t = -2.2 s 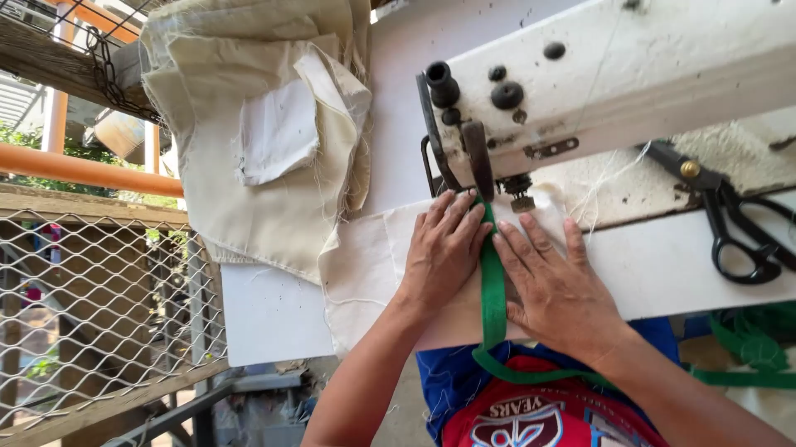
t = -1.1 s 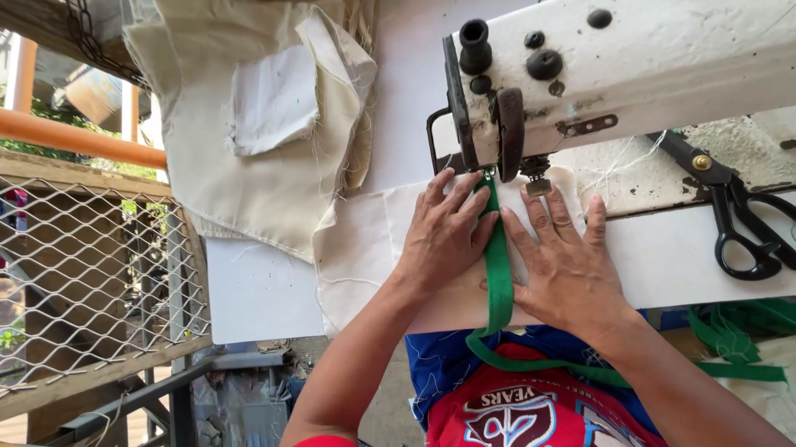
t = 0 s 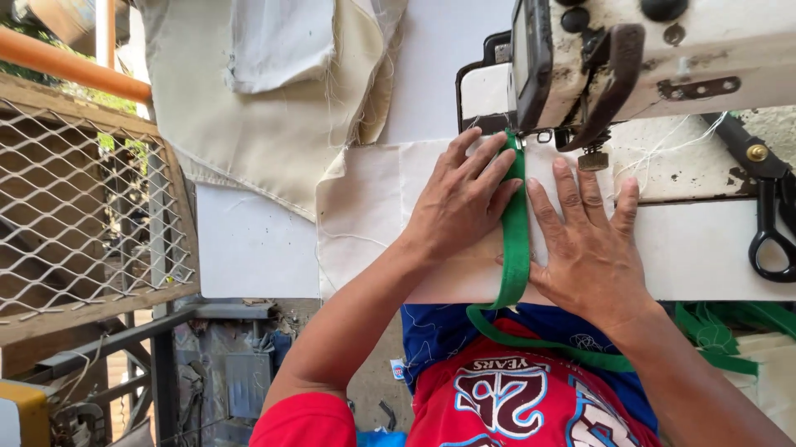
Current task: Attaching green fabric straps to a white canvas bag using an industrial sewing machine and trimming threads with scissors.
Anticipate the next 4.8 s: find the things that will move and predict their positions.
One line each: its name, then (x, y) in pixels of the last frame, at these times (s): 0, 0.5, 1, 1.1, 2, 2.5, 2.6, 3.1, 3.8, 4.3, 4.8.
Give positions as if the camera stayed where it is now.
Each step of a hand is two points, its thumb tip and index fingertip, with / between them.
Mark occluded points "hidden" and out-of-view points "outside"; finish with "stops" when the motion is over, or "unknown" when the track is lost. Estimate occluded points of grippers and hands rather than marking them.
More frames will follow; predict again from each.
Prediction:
white canvas bag panel: (454, 223) (458, 227) (462, 222) (464, 223) (465, 224) (465, 227) (463, 225) (461, 229) (460, 222) (460, 222) (470, 221)
left hand: (518, 179)/(512, 155) (508, 188)/(504, 152) (457, 170)/(434, 144) (422, 165)/(397, 149) (512, 194)/(512, 163) (509, 199)/(513, 174) (509, 199)/(513, 172) (508, 200)/(512, 172) (512, 193)/(515, 174) (510, 191)/(513, 169) (499, 236)/(503, 209)
right hand: (508, 266)/(531, 183) (525, 254)/(509, 203) (529, 253)/(511, 208) (527, 255)/(510, 207) (529, 255)/(513, 207) (526, 258)/(513, 210) (525, 259)/(513, 209) (524, 263)/(512, 212) (526, 253)/(512, 210) (516, 287)/(511, 238) (527, 308)/(514, 285)

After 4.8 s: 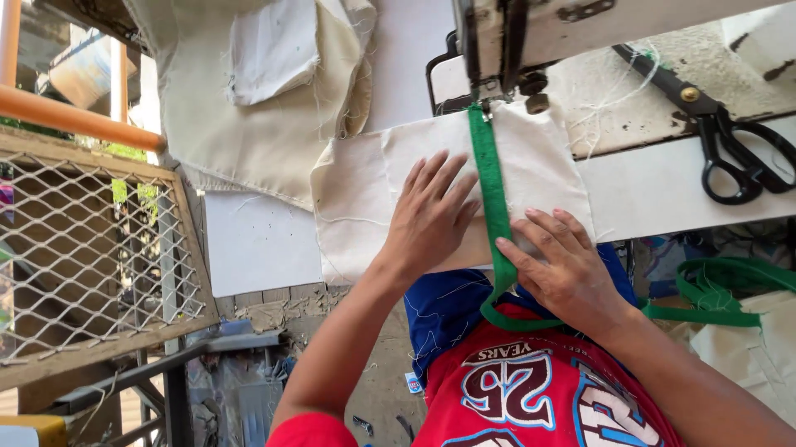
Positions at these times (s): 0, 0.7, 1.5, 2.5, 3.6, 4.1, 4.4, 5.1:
white canvas bag panel: (450, 190) (459, 196) (450, 192) (456, 191) (449, 190) (445, 184) (436, 177) (433, 157)
green fabric strap: (498, 223) (502, 231) (499, 228) (501, 225) (497, 218) (493, 204) (486, 190) (490, 179)
left hand: (478, 201)/(478, 176) (480, 237)/(485, 208) (425, 223)/(426, 222) (495, 228)/(502, 196) (501, 242)/(490, 214) (501, 239)/(492, 213) (491, 224)/(482, 202) (483, 140)/(470, 116)
right hand: (512, 264)/(496, 241) (512, 266)/(501, 249) (514, 267)/(499, 251) (517, 268)/(498, 250) (509, 286)/(507, 248) (506, 282)/(505, 249) (497, 266)/(499, 239) (487, 171)/(484, 145)

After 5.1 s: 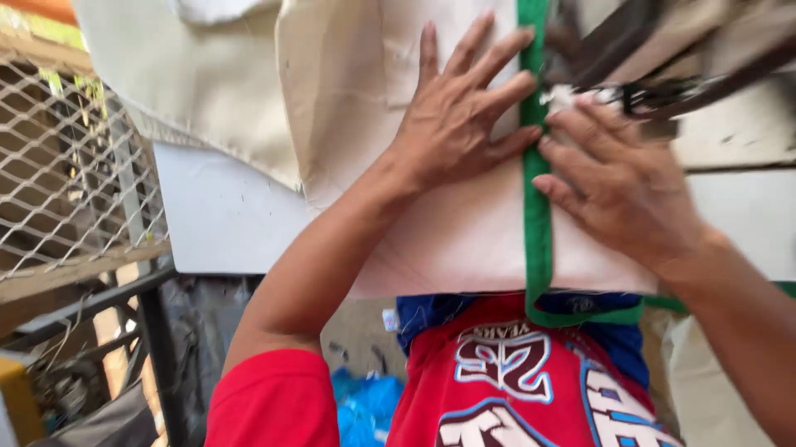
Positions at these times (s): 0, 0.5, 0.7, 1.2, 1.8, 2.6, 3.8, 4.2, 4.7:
white canvas bag panel: (466, 143) (480, 144) (489, 143) (481, 140) (478, 141) (484, 150) (482, 143) (481, 141) (486, 146)
green fabric strap: (536, 186) (535, 208) (544, 211) (531, 202) (527, 199) (536, 217) (532, 207) (533, 202) (537, 208)
left hand: (536, 130)/(525, 93) (534, 127)/(536, 102) (541, 191)/(538, 146) (525, 223)/(530, 166) (513, 221)/(528, 186) (519, 163)/(531, 121) (527, 91)/(554, 13) (526, 93)/(552, 17) (534, 271)/(530, 206)
right hand: (535, 178)/(539, 143) (561, 282)/(553, 273) (532, 313)/(539, 289) (528, 301)/(515, 288) (552, 286)/(528, 273) (542, 305)/(528, 291) (549, 306)/(529, 298) (550, 308)/(530, 300) (551, 315)/(530, 302)

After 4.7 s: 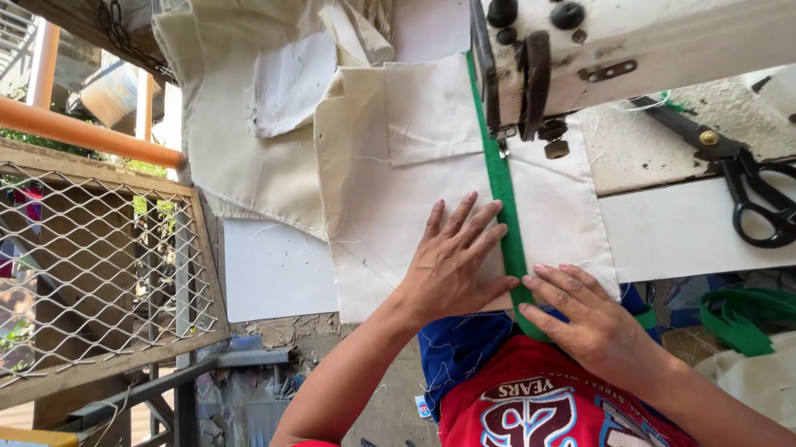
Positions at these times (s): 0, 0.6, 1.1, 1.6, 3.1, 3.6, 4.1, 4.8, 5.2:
white canvas bag panel: (463, 189) (459, 182) (439, 118) (435, 118) (421, 117) (426, 123) (429, 121) (436, 118) (433, 218)
green fabric strap: (510, 230) (507, 209) (506, 186) (502, 178) (505, 191) (501, 179) (501, 182) (505, 175) (520, 147)
left hand: (518, 281)/(505, 230) (507, 232)/(496, 196) (502, 178)/(492, 132) (498, 179)/(491, 131) (496, 163)/(492, 115) (495, 152)/(498, 94) (471, 130)/(471, 89) (460, 51)/(478, 28) (436, 157)/(421, 121)
right hand: (542, 319)/(521, 309) (534, 266)/(515, 258) (522, 206)/(506, 198) (522, 220)/(510, 207) (559, 203)/(545, 179) outside outside (552, 269)/(563, 249) (675, 124)/(682, 130)

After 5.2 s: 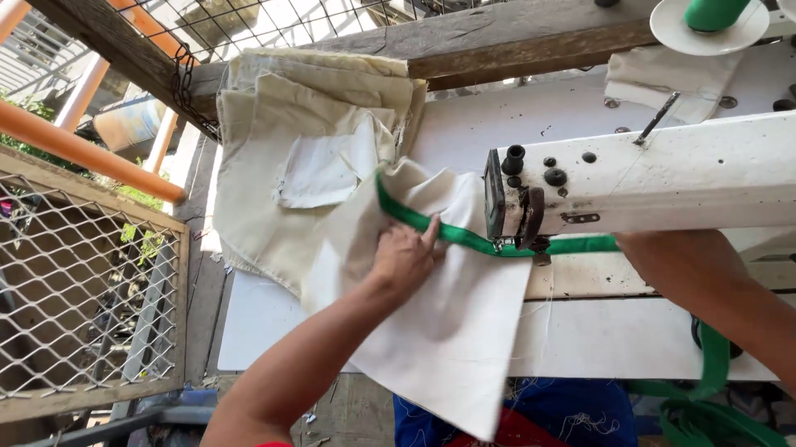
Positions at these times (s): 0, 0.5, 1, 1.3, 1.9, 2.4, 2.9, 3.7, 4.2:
white canvas bag panel: (423, 292) (476, 303) (462, 291) (462, 291) (462, 291) (462, 291) (434, 294) (448, 310) (443, 300)
green fabric strap: (516, 250) (495, 248) (404, 267) (404, 267) (404, 267) (404, 267) (455, 260) (514, 253) (512, 259)
stack of cream canvas pieces: (311, 168) (311, 168) (312, 167) (291, 165) (254, 97) (278, 86) (300, 90) (335, 169) (335, 169)
left hand: (445, 246)/(436, 214) (393, 247)/(363, 214) (260, 217)/(225, 231) (301, 230)/(263, 197) (322, 174)/(283, 150) (318, 87)/(270, 43) (342, 127)/(341, 114) (493, 299)/(495, 262) (487, 293)/(495, 258)
right hand: (638, 255)/(643, 259) (531, 272)/(532, 250) (420, 290)/(423, 255) (373, 77)/(438, 78) (318, 32)/(329, 2) (305, 11)/outside (411, 327)/(406, 324) (521, 279)/(511, 264) (528, 275)/(507, 261)

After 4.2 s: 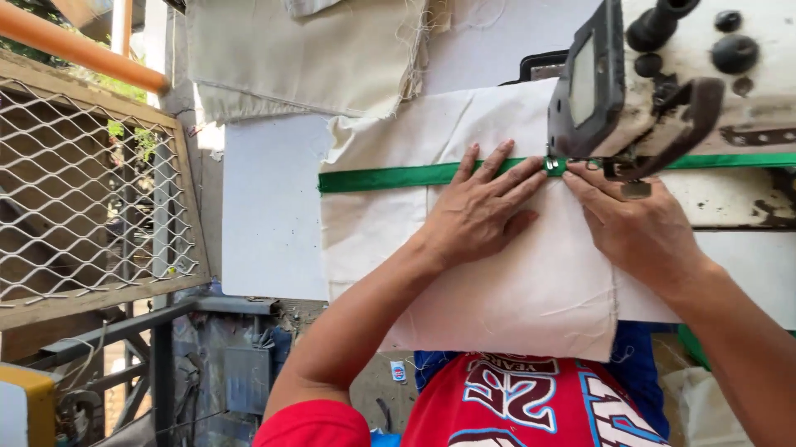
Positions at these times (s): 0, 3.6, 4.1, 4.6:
white canvas bag panel: (473, 223) (462, 229) (569, 249) (627, 253)
green fabric strap: (560, 166) (592, 140) (514, 171) (528, 189)
left hand: (530, 216)/(546, 171) (495, 174)/(496, 138) (556, 268)/(529, 205) (547, 249)/(545, 200)
right hand: (589, 195)/(564, 176) (736, 326)/(730, 329) (608, 0)/outside outside

